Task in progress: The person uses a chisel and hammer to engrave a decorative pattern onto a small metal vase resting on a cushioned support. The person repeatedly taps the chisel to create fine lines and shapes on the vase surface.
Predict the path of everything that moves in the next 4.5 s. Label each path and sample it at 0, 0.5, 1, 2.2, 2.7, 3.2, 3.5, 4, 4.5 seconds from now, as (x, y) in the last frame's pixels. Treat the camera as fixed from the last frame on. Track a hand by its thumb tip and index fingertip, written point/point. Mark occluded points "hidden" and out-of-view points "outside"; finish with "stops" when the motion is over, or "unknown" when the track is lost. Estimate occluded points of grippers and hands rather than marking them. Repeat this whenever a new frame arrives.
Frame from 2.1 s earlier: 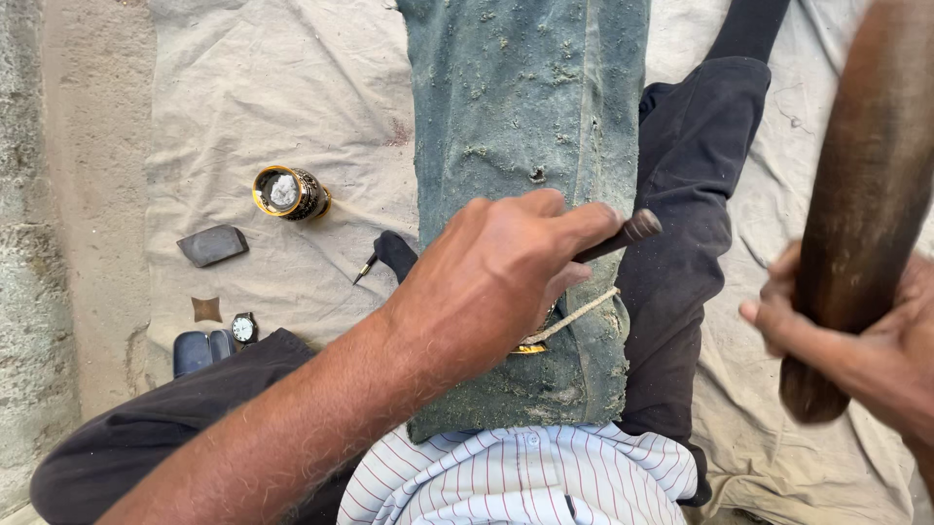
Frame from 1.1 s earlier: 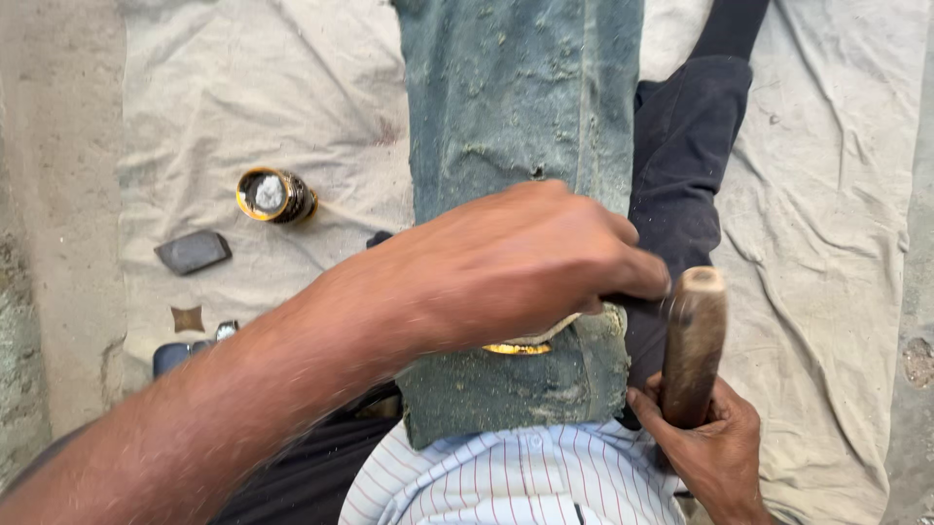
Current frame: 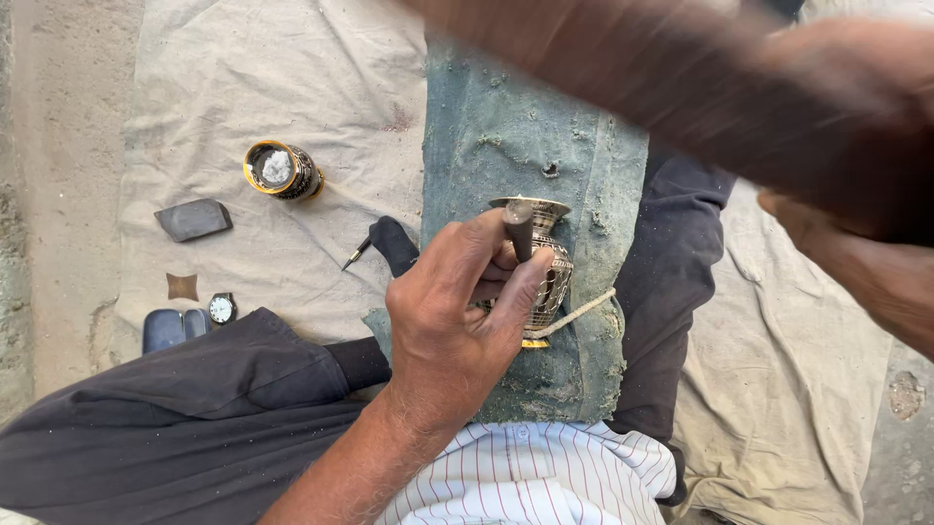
dark metal chisel: (520, 233) (543, 258) (607, 253) (638, 239) (610, 222) (540, 240) (536, 234) (514, 240) (490, 264)
wooden mallet stick: (700, 95) (653, 215) (759, 224) (765, 299) (858, 217) (861, 248) (748, 235) (732, 110) (673, 215)
left hand: (549, 257)/(531, 215) (563, 268)/(541, 252) (584, 286)/(604, 237) (607, 264)/(662, 211) (597, 257)/(620, 201) (553, 278)/(547, 211) (548, 277)/(536, 203) (538, 270)/(520, 217) (527, 273)/(497, 256)
right hand: (745, 192)/(737, 92) (759, 260)/(749, 176) (737, 344)/(768, 324) (687, 371)/(723, 336) (762, 335)/(797, 310) (815, 287)/(831, 248) (752, 339)/(770, 280) (822, 211)/(791, 171) (762, 192)/(732, 125)

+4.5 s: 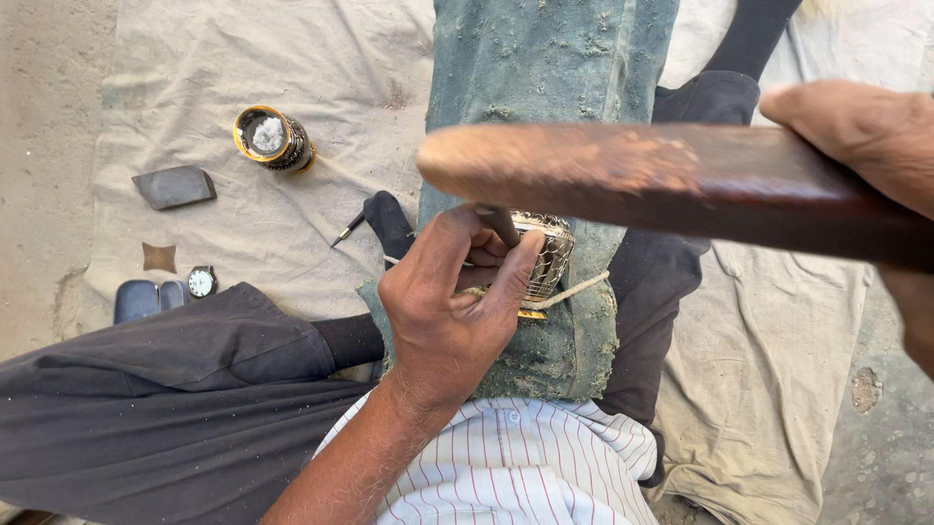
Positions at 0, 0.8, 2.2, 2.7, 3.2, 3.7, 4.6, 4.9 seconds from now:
dark metal chisel: (501, 226) (526, 223) (627, 306) (553, 193) (569, 214) (548, 226) (539, 242) (564, 237)
wooden mallet stick: (686, 182) (646, 138) (790, 400) (825, 332) (767, 162) (860, 150) (891, 323) (831, 171)
left hand: (538, 237)/(508, 218) (551, 251)/(535, 208) (580, 281)/(626, 287) (555, 248)/(550, 175) (562, 252)/(567, 190) (549, 263)/(542, 206) (546, 280)/(543, 221) (558, 274)/(572, 206)
right hand: (778, 158)/(751, 92) (778, 240)/(788, 182) (655, 397)/(682, 397) (729, 362)/(783, 304) (763, 292)/(779, 256) (760, 268)/(780, 242) (767, 234)/(804, 187) (757, 314)/(793, 280)

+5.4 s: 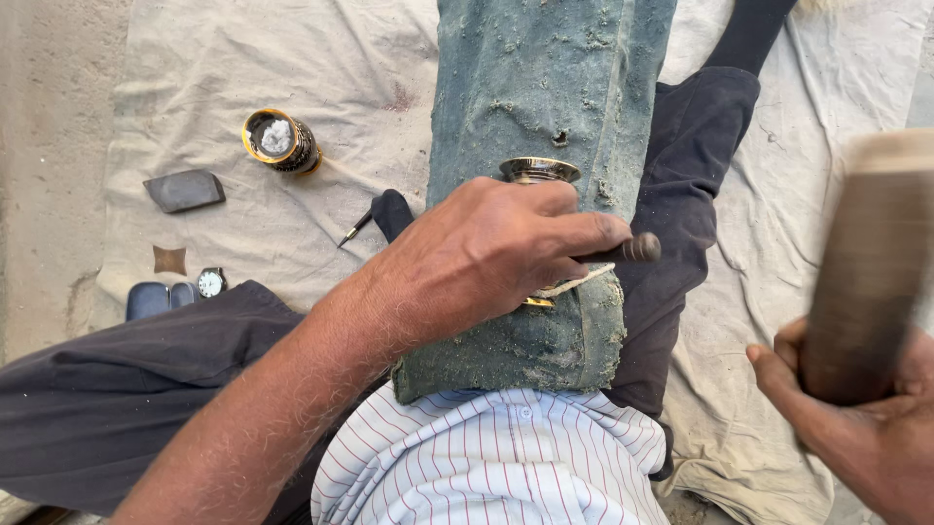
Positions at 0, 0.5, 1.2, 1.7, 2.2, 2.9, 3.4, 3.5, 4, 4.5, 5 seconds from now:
dark metal chisel: (616, 251) (598, 234) (535, 201) (538, 200) (507, 201) (580, 159) (651, 196) (660, 205) (656, 244) (645, 236) (618, 188)
wooden mallet stick: (868, 270) (812, 258) (704, 127) (628, 138) (594, 94) (867, 110) (747, 259) (798, 266) (809, 328) (843, 333) (881, 239)
left hand: (581, 278)/(614, 234) (564, 272)/(614, 212) (546, 244)/(531, 186) (550, 237)/(535, 189) (536, 235)/(513, 187) (585, 204)/(585, 128) (627, 235)/(678, 175) (610, 230)/(655, 186) (625, 237)/(645, 236) (617, 230)/(635, 227) (590, 226)/(625, 172)
right hand: (753, 364)/(787, 345) (759, 362)/(783, 344) (754, 218)/(787, 170) (745, 198)/(739, 146) (713, 173)/(714, 119) (744, 239)/(789, 189) (679, 331)/(701, 305) (683, 325)/(713, 302) (694, 315)/(725, 301) (715, 297)/(749, 289) (744, 260)/(779, 219)

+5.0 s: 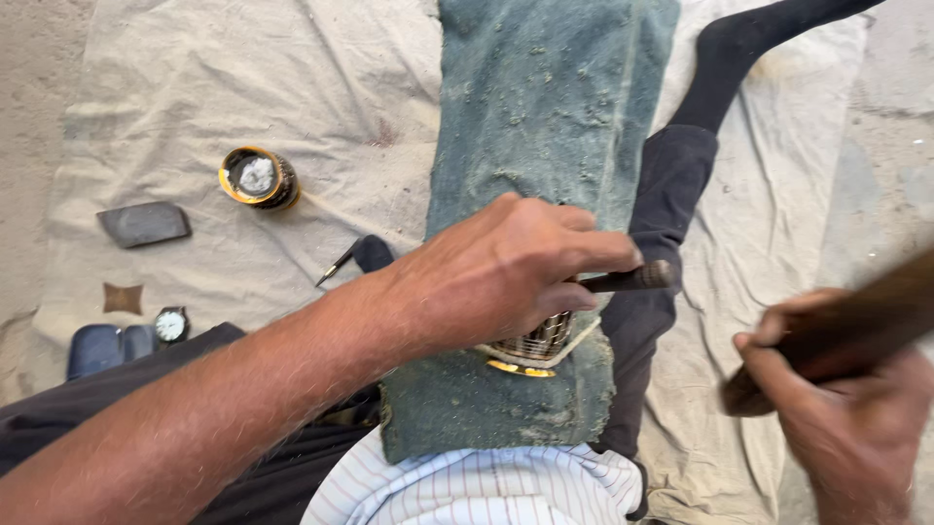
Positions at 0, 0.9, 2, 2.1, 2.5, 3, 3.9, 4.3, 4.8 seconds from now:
dark metal chisel: (622, 280) (539, 244) (494, 243) (501, 243) (559, 254) (625, 279) (636, 351) (630, 318) (593, 269)
wooden mallet stick: (846, 332) (735, 90) (659, 279) (663, 278) (700, 332) (805, 377) (710, 417) (818, 447) (867, 280)
left hand: (594, 313)/(629, 266) (553, 284)/(536, 234) (523, 275)/(505, 260) (526, 274)/(511, 258) (557, 303)/(561, 243) (590, 312)/(628, 261) (599, 329)/(655, 336) (590, 342)/(651, 302) (578, 310)/(594, 248)
right hand: (725, 338)/(757, 303) (775, 239)/(761, 174) (610, 350)/(628, 308) (621, 345)/(628, 298) (631, 405)/(647, 337) (719, 378)/(755, 346) (669, 436)/(704, 428) (720, 414)/(751, 406) (753, 331)/(791, 301)

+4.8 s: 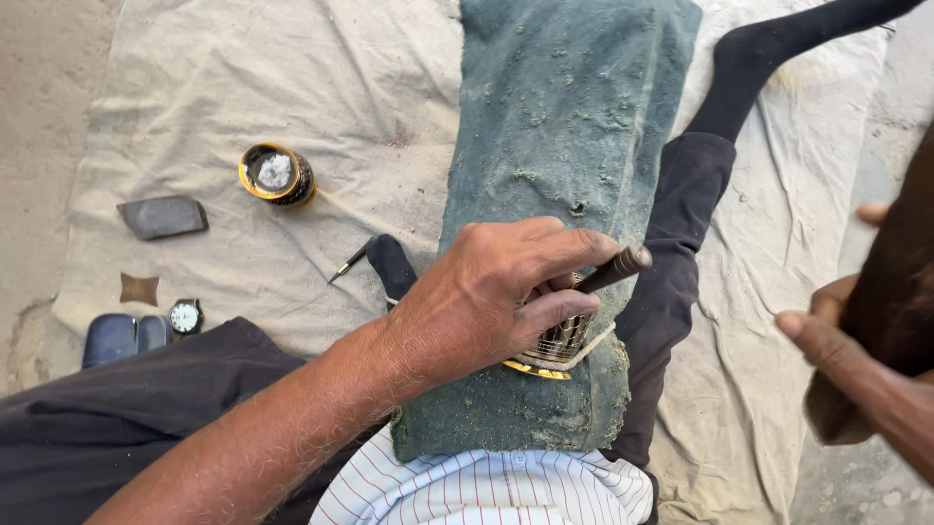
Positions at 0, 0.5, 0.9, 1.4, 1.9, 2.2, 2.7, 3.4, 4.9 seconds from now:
dark metal chisel: (610, 271) (555, 260) (517, 274) (611, 285) (643, 310) (655, 344) (627, 330) (608, 293) (524, 230)
wooden mallet stick: (890, 292) (841, 91) (640, 115) (913, 315) (781, 335) (858, 425) (892, 392) (917, 404) (854, 138)
left hand: (593, 313)/(611, 250) (571, 299)/(556, 243) (554, 293)/(522, 265) (609, 322)/(622, 264) (613, 342)/(664, 285) (612, 359)/(662, 328) (589, 347)/(646, 319) (595, 332)/(616, 274) (551, 270)/(535, 229)
right hand: (769, 341)/(810, 311) (784, 229)/(816, 220) (728, 190)/(762, 156) (798, 249)/(839, 204) (757, 404)/(795, 370) (732, 427)/(763, 420) (759, 414)/(791, 406) (824, 352)/(874, 322) (747, 281)/(787, 198)

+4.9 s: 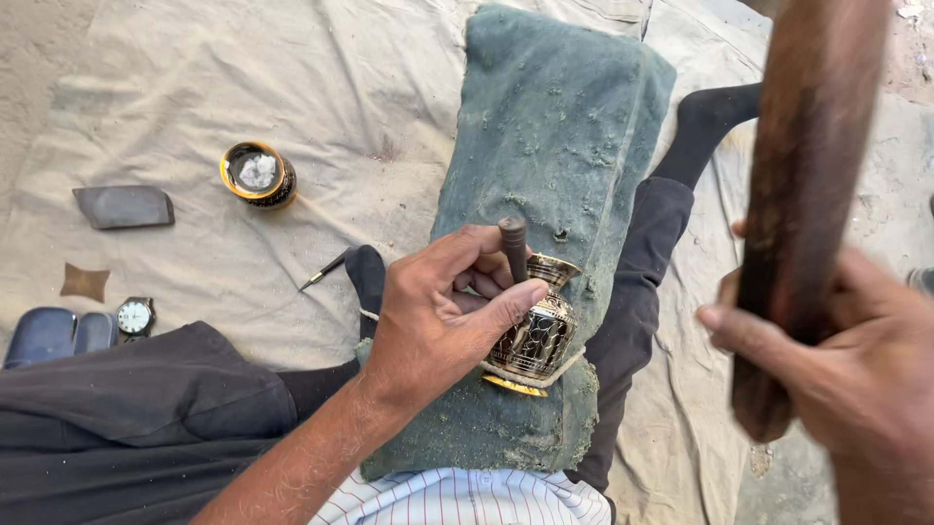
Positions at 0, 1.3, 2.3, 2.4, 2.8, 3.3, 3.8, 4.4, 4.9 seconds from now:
dark metal chisel: (515, 251) (630, 342) (612, 293) (613, 298) (625, 342) (627, 285) (649, 309) (639, 304) (626, 302)
wooden mallet stick: (803, 197) (791, 443) (833, 359) (860, 412) (761, 425) (771, 403) (772, 353) (829, 319) (746, 316)
left hand: (539, 291)/(526, 251) (586, 361)/(658, 326) (588, 333)/(622, 280) (589, 334)/(625, 284) (586, 366)/(635, 337) (609, 324)/(636, 272) (612, 325)/(656, 291) (602, 338)/(640, 288) (598, 338)/(629, 285)
right hand: (710, 315)/(746, 244) (698, 472)/(740, 455) (757, 449)/(782, 427) (762, 430)/(794, 418) (711, 491)/(743, 460) (699, 459)/(723, 416) (707, 423)/(731, 390) (737, 390)/(759, 350) (745, 380)/(769, 344)

